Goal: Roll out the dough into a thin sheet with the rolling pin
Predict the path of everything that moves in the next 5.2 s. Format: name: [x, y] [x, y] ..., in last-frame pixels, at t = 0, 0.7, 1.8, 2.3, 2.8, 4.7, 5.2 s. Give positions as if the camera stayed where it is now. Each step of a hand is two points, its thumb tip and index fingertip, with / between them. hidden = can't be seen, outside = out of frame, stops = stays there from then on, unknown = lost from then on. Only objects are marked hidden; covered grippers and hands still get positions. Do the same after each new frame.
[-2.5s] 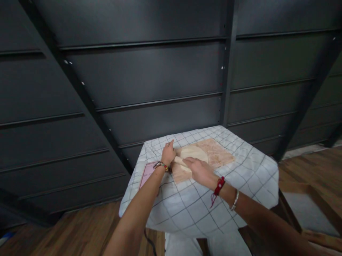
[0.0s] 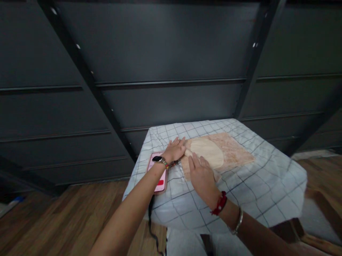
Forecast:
wooden rolling pin: [199, 162] [198, 156] [205, 144] [205, 147] [209, 151] [204, 146] [205, 145]
left hand: [184, 147]/[185, 140] [184, 143]/[185, 139] [194, 136]/[193, 137] [195, 144]/[195, 141] [198, 146]/[197, 142] [194, 138]/[190, 132] unknown
right hand: [194, 168]/[188, 159] [206, 162]/[193, 156] [213, 135]/[214, 138] [213, 141]/[208, 142] [217, 150]/[213, 143] unknown

